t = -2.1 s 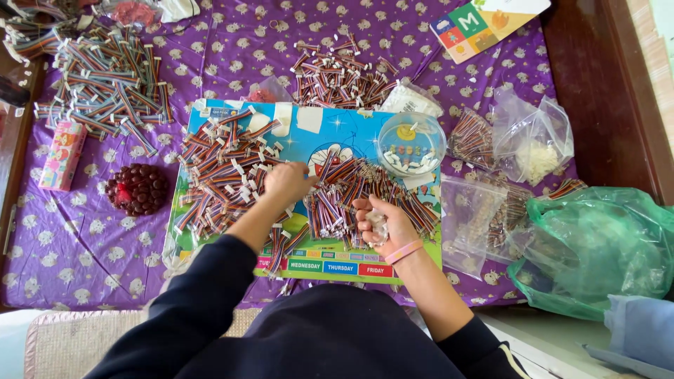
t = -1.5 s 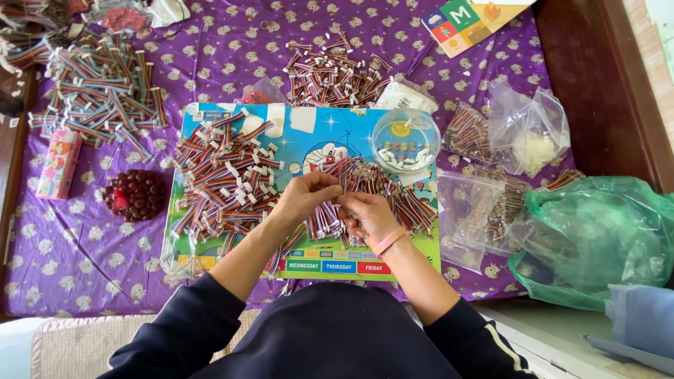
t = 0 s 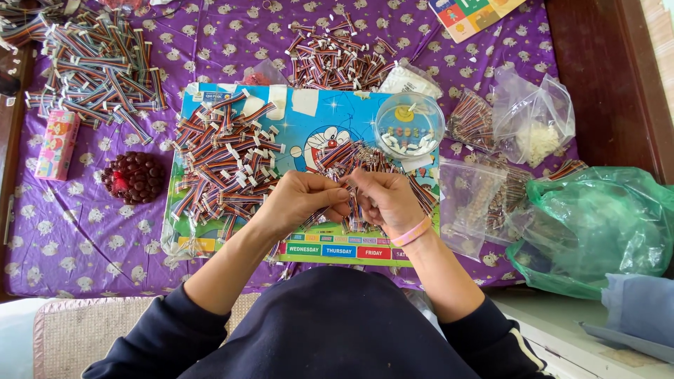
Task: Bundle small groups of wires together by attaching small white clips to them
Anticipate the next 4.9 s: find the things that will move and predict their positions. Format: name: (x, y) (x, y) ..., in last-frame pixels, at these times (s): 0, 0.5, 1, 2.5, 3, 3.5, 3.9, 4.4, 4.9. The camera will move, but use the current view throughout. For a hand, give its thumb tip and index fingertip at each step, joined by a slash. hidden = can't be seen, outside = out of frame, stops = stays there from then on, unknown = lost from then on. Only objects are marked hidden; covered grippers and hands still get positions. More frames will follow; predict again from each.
handful of small white clips: hidden (376, 215) (382, 222) (384, 219) (378, 202) (378, 204) (375, 196) stops
multicolored ribbon wire: (351, 203) (334, 213) (336, 208) (336, 204) (335, 204) (334, 208) (340, 192) stops
left hand: (346, 193)/(350, 201) (348, 209)/(354, 211) (347, 202)/(356, 204) (338, 205)/(341, 210) (334, 206)/(340, 212) (336, 209)/(341, 214) (342, 195)/(347, 206) (341, 197)/(347, 210) (337, 197)/(344, 215)
right hand: (355, 175)/(345, 182) (361, 187)/(347, 186) (358, 199)/(348, 194) (354, 202)/(348, 195) (348, 204)/(347, 195) (352, 207)/(350, 200) (352, 194)/(350, 190) (348, 194)/(349, 190) (345, 195)/(345, 190)

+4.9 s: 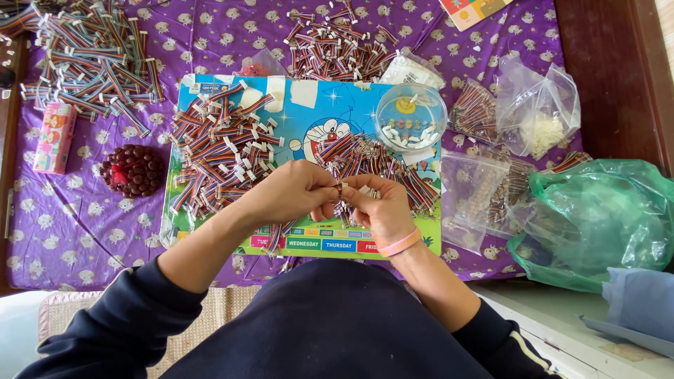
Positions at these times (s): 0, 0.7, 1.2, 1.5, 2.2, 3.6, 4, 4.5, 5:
handful of small white clips: (370, 193) (382, 200) (378, 218) (371, 216) hidden (371, 199) (371, 215) (366, 207) (378, 214)
multicolored ribbon wire: (335, 189) (261, 173) hidden hidden hidden hidden hidden hidden hidden
multicolored ribbon wire: hidden hidden (320, 187) (332, 188) (329, 164) (317, 201) (323, 216) (316, 217) (298, 214)
left hand: (334, 193)/(341, 211) (277, 171)/(274, 174) (313, 183)/(310, 186) (325, 185)/(329, 189) (343, 185)/(343, 195) (333, 183)/(340, 186) (340, 208)/(347, 212) (336, 214)/(342, 220) (328, 207)/(331, 213)
right hand: (343, 191)/(342, 185) (377, 163)/(367, 173) (360, 185)/(350, 194) (343, 187)/(335, 198) (343, 195)/(344, 208) (366, 171)/(347, 173) (349, 192)/(339, 184) (341, 201)/(336, 197) (348, 201)/(340, 194)

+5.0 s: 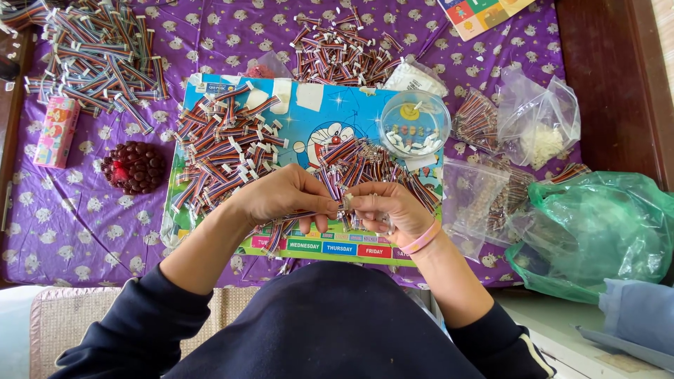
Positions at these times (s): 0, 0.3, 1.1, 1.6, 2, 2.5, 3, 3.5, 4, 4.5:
handful of small white clips: (382, 218) (383, 218) (368, 201) (376, 196) (383, 216) (375, 198) (374, 198) (394, 203) hidden hidden
multicolored ribbon wire: (303, 215) (304, 217) (330, 208) (323, 203) (325, 206) (334, 201) (328, 190) (258, 160) hidden hidden
multicolored ribbon wire: hidden hidden hidden hidden hidden hidden hidden hidden (320, 188) (333, 174)
left hand: (335, 209)/(336, 216) (335, 211)/(336, 217) (334, 203)/(336, 212) (337, 186)/(336, 203) (339, 187)/(340, 202) (336, 197)/(343, 208) (335, 192)/(333, 197) (280, 172)/(276, 164) (320, 195)/(310, 204) (350, 190)/(345, 201)
right hand: (353, 204)/(346, 196) (354, 203)/(346, 196) (338, 201)/(341, 194) (349, 199)/(346, 193) (354, 202)/(348, 196) (346, 202)/(347, 194) (346, 200)/(347, 194) (383, 163)/(377, 171) (357, 191)/(352, 200) (343, 198)/(338, 199)

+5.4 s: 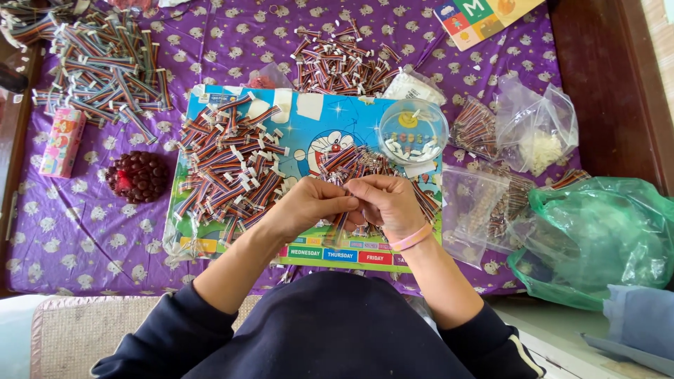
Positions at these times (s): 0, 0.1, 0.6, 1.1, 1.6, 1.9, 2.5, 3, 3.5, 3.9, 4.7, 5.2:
handful of small white clips: hidden hidden (376, 212) (380, 232) (387, 229) (387, 228) (387, 230) (386, 234) (376, 214) stops
multicolored ribbon wire: (339, 219) (328, 224) (325, 217) (329, 222) (307, 223) (307, 221) (306, 222) (311, 226) (333, 219) stops
left hand: (356, 203)/(361, 208) (353, 198)/(356, 204) (343, 201)/(349, 207) (343, 218)/(350, 225) (337, 220)/(339, 226) (336, 220)/(340, 225) (335, 218)/(341, 222) (337, 226)/(341, 228) (337, 220)/(341, 226) (335, 221)/(341, 226) (335, 210)/(341, 227) (339, 214)/(341, 229)
right hand: (345, 183)/(341, 186) (355, 184)/(349, 187) (366, 195)/(354, 190) (351, 218)/(344, 213) (358, 216)/(350, 208) (358, 218)/(350, 206) (356, 216)/(349, 206) (357, 217)/(349, 211) (353, 214)/(350, 208) (348, 218)/(347, 212) (351, 210)/(350, 204) (345, 213)/(346, 208)

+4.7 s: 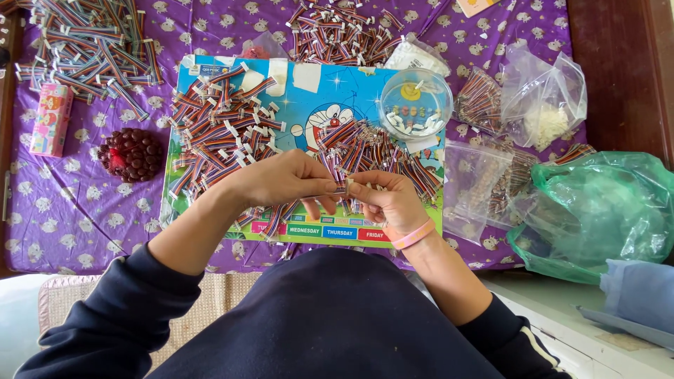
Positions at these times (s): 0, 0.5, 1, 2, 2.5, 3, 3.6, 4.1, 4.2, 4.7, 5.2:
handful of small white clips: (377, 189) (374, 194) (371, 196) (369, 213) (376, 216) (380, 210) (384, 202) hidden hidden hidden hidden
multicolored ribbon wire: (333, 191) (336, 192) (334, 193) (329, 184) (338, 172) (338, 172) hidden hidden hidden hidden hidden
multicolored ribbon wire: hidden hidden hidden hidden hidden hidden hidden (327, 175) (327, 170) (335, 169) (338, 197)
left hand: (334, 186)/(340, 204) (338, 190)/(341, 206) (334, 190)/(340, 201) (336, 189)/(331, 193) (333, 179)/(329, 183) (338, 186)/(331, 190) (300, 183)/(290, 181) (324, 183)/(315, 190) (333, 179)/(326, 186) (340, 156)/(350, 161) (354, 181)/(359, 190)
right hand: (351, 187)/(350, 181) (345, 190)/(346, 184) (341, 195)/(344, 188) (343, 190)/(344, 185) (351, 182)/(349, 177) (348, 184)/(348, 180) (373, 164)/(363, 169) (345, 190)/(340, 198) (337, 192)/(332, 198) (352, 182)/(348, 194) (351, 162)/(345, 171)

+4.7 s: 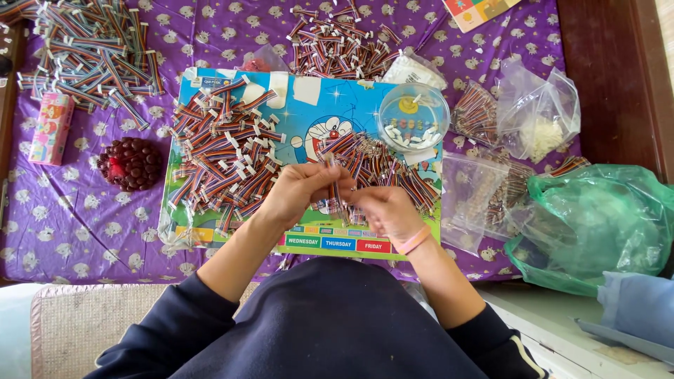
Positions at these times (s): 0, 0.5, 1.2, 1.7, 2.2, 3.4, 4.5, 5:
handful of small white clips: hidden hidden (380, 215) (385, 221) (389, 222) (392, 222) (383, 204) (383, 204)
multicolored ribbon wire: (334, 183) (337, 211) (328, 221) (334, 223) (306, 226) (308, 222) (320, 211) (334, 208)
left hand: (339, 170)/(349, 175) (353, 195)/(358, 204) (349, 212)/(353, 219) (351, 223)/(359, 228) (339, 218)/(343, 223) (339, 216)/(342, 223) (335, 193)/(340, 213) (341, 195)/(338, 214)
right hand: (351, 196)/(347, 208) (350, 177)/(344, 185) (354, 198)/(348, 194) (355, 210)/(346, 204) (359, 211)/(350, 202) (358, 215)/(352, 201) (351, 207)/(348, 200) (353, 208)/(349, 201)

